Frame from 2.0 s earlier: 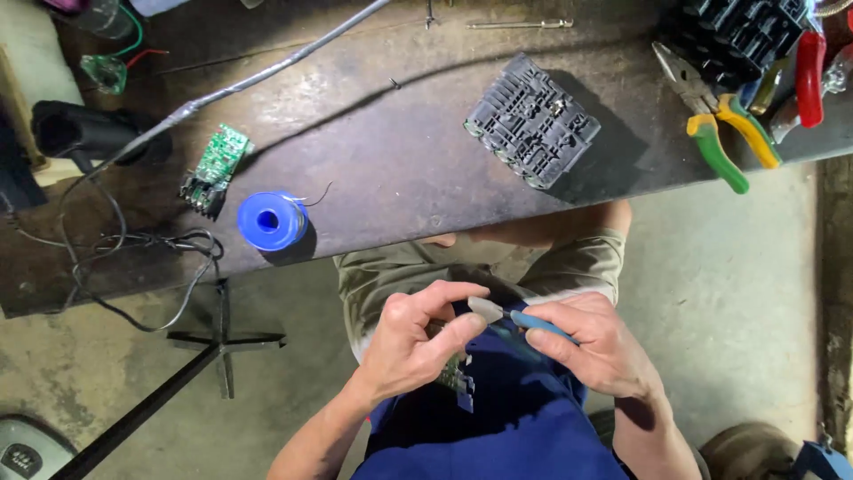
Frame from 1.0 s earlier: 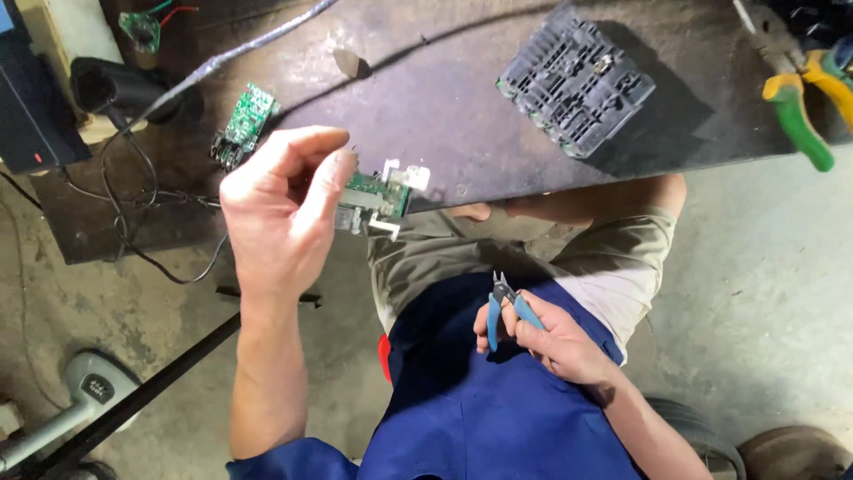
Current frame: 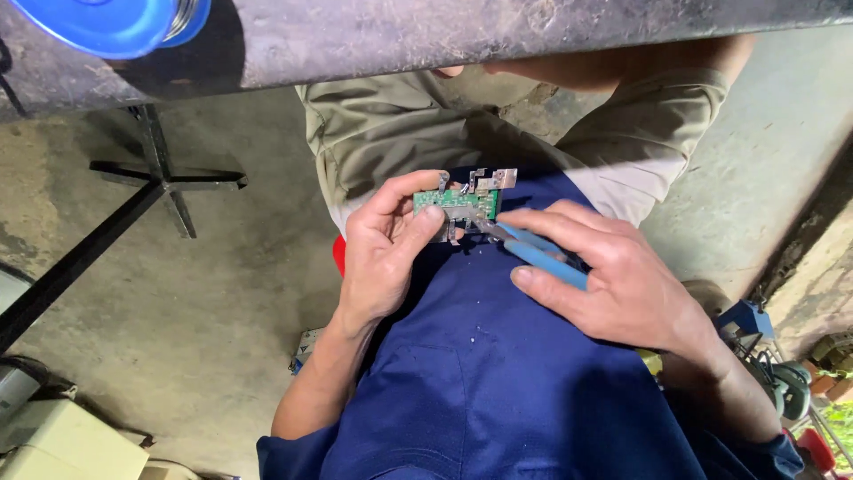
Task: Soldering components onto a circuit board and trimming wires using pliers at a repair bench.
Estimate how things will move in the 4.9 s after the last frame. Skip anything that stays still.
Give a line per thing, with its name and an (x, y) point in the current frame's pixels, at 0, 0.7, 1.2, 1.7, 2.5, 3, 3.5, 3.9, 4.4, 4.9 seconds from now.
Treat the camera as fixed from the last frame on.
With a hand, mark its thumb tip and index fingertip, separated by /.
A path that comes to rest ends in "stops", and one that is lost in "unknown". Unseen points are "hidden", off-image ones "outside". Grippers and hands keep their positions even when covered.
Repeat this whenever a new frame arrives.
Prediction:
blue-handled flush cutters: (530, 247) (539, 227) (540, 225) (545, 225) (539, 228) (535, 231) stops
left hand: (438, 211)/(442, 178) (441, 220)/(448, 181) (438, 220)/(441, 179) (440, 224)/(439, 184) (459, 233)/(435, 195) (455, 231)/(436, 192) stops
right hand: (515, 265)/(505, 216) (534, 200)/(518, 197) (538, 204)/(512, 199) (550, 212)/(512, 201) (539, 224)/(510, 202) (527, 223)/(504, 205) (533, 221)/(504, 209) (529, 217)/(504, 210) (528, 220)/(506, 213) (522, 225)/(501, 213)

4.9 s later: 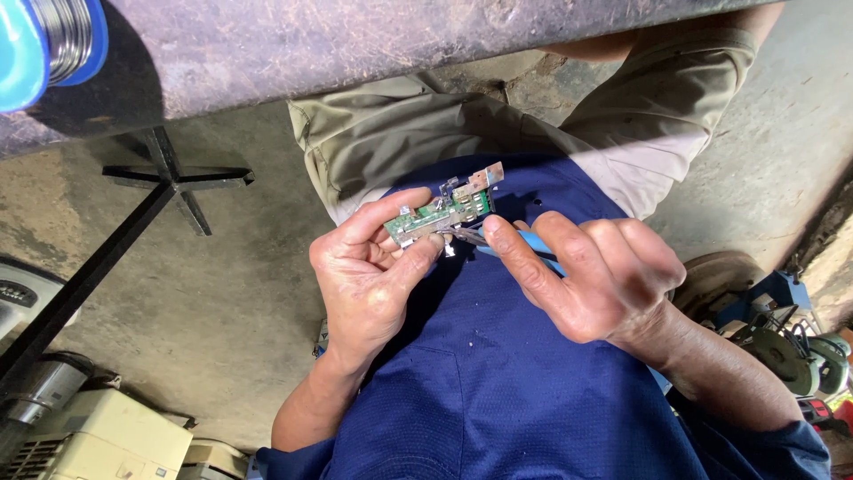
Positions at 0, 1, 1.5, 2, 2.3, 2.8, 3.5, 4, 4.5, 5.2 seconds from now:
green circuit board with metal tabs: (440, 217) (441, 218) (440, 216) (438, 218) (432, 208) (431, 214) (463, 223) (473, 213) (480, 205) (479, 204)
blue-handled flush cutters: (524, 241) (523, 243) (520, 241) (521, 242) (534, 240) (589, 256) (515, 216) (539, 209) stops
left hand: (439, 238)/(423, 195) (439, 238)/(425, 198) (439, 241)/(424, 195) (439, 243)/(424, 197) (435, 237)/(417, 195) (430, 233)/(417, 186) (450, 230)/(450, 175) (446, 226)/(449, 206) (457, 214)/(460, 208) (466, 212)/(462, 207)
right hand: (513, 231)/(489, 220) (510, 240)/(491, 224) (514, 230)/(489, 215) (516, 238)/(487, 219) (518, 257)/(533, 212) (552, 280)/(586, 207) (488, 235)/(499, 208) (500, 228)/(520, 209) (506, 221)/(533, 207) (507, 219)/(532, 205)

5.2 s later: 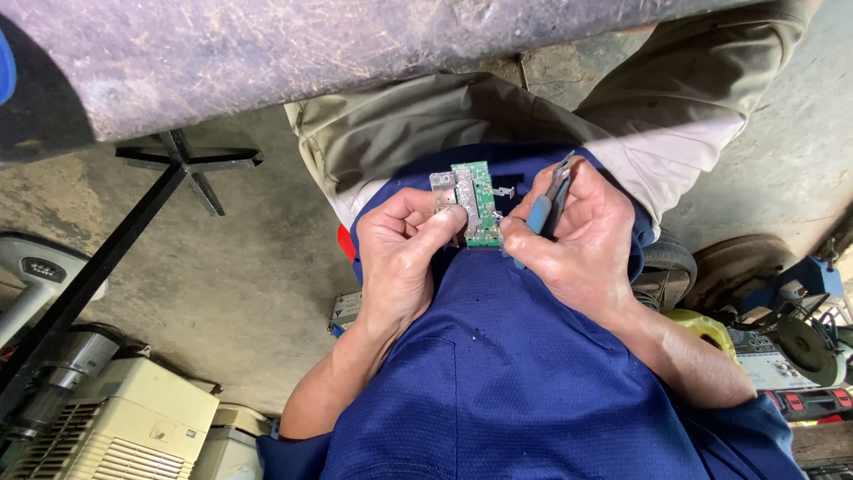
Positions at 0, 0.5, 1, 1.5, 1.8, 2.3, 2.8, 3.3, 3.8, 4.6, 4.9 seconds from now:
left hand: (462, 213)/(458, 207) (459, 218)/(454, 207) (439, 232)/(441, 216) (435, 232)/(455, 213) (437, 226)/(448, 219) (437, 206)/(443, 211) (441, 202)/(442, 207) (440, 199)/(439, 202) (444, 219)/(444, 212) (463, 215)/(463, 206) (469, 212)/(468, 206)

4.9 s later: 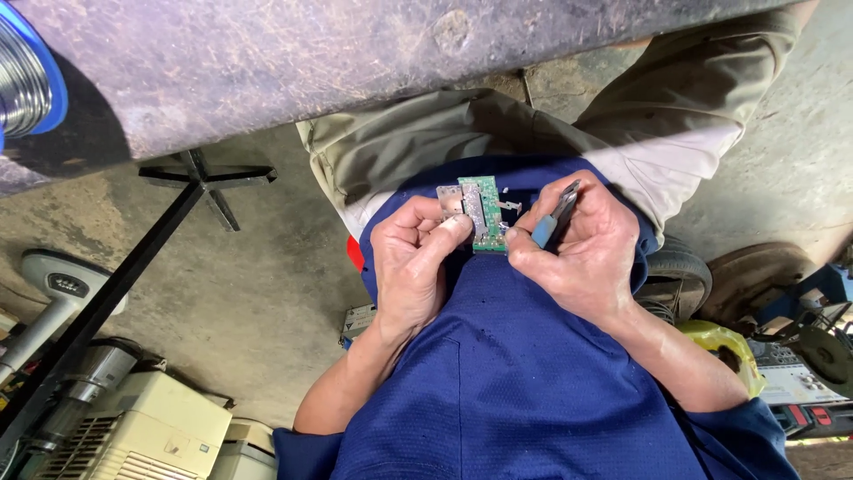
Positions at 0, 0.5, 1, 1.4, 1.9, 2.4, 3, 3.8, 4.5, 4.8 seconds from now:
green circuit board with metal tabs: (482, 213) (472, 212) (464, 210) (474, 210) (478, 212) (471, 207) (476, 203) (475, 200) (468, 198) (467, 195)
blue-handled flush cutters: (553, 221) (546, 204) (541, 200) (534, 204) (541, 199) (543, 194) (543, 196) (542, 194) (567, 185) (556, 189)
left hand: (468, 218)/(466, 212) (465, 220)/(461, 204) (454, 218)/(452, 200) (476, 233)/(460, 202) (476, 232)/(461, 204) (471, 226)/(457, 200) (475, 220)/(458, 195) (477, 221)/(459, 199) (470, 222)/(451, 190) (470, 226)/(450, 189)
right hand: (511, 226)/(538, 215) (511, 220)/(530, 200) (501, 226)/(521, 199) (494, 225)/(524, 202) (496, 218)/(531, 196) (498, 215)/(527, 196) (497, 214)/(533, 193) (496, 212)/(529, 191) (526, 204)/(546, 184) (520, 211)/(534, 189)

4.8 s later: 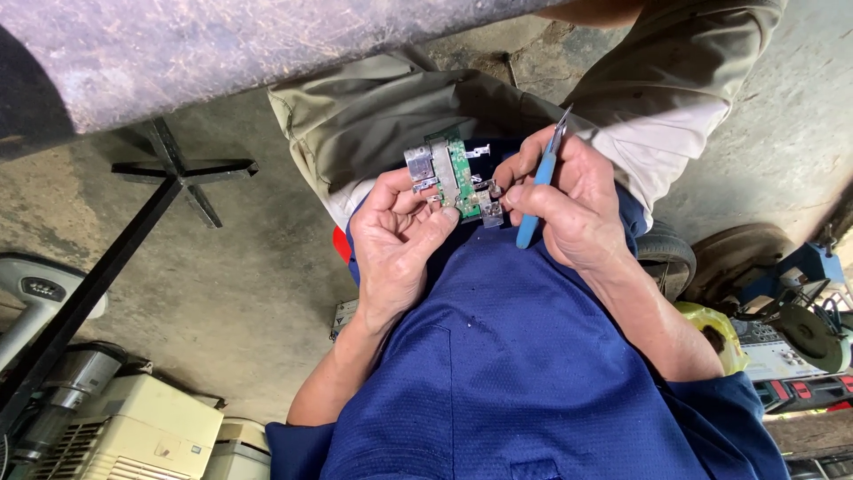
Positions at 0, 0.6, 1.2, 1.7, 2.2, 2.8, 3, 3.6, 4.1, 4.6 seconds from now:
blue-handled flush cutters: (545, 169) (539, 180) (550, 168) (544, 167) (540, 173) (549, 170) (558, 171) (540, 187) (539, 185) (548, 194)
left hand: (459, 210)/(436, 173) (464, 212)/(441, 177) (454, 208)/(432, 172) (458, 208)/(435, 173) (459, 209)/(441, 175) (453, 205)/(434, 168) (450, 201)/(429, 167) (439, 195)/(436, 195) (440, 195)/(439, 195) (430, 209)/(435, 199)
right hand: (509, 193)/(523, 171) (489, 189)/(527, 172) (499, 178)/(529, 165) (492, 185)/(527, 169) (494, 186)/(533, 171) (503, 181)/(528, 162) (503, 186)/(529, 164) (500, 202)/(527, 181) (499, 198)/(522, 179) (501, 209)/(533, 186)

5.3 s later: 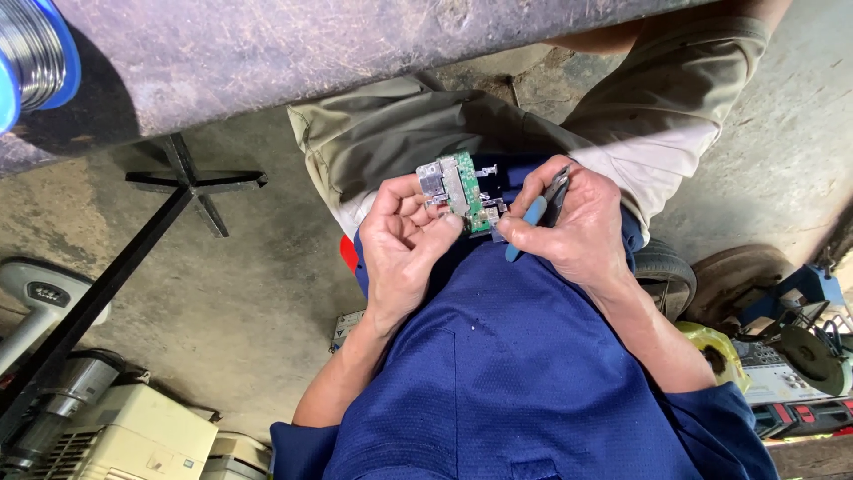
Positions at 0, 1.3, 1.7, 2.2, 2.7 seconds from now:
green circuit board with metal tabs: (462, 192) (474, 202) (475, 203) (481, 207) (476, 192)
blue-handled flush cutters: (542, 209) (549, 184) (546, 187) (562, 199) (787, 130)
left hand: (460, 215)/(442, 184) (465, 221)/(453, 189) (458, 221)/(454, 188) (459, 224)/(459, 193) (462, 229)/(450, 179)
right hand: (503, 223)/(530, 202) (499, 202)/(521, 171) (504, 203)/(517, 176) (508, 215)/(534, 165) (813, 143)/(799, 134)

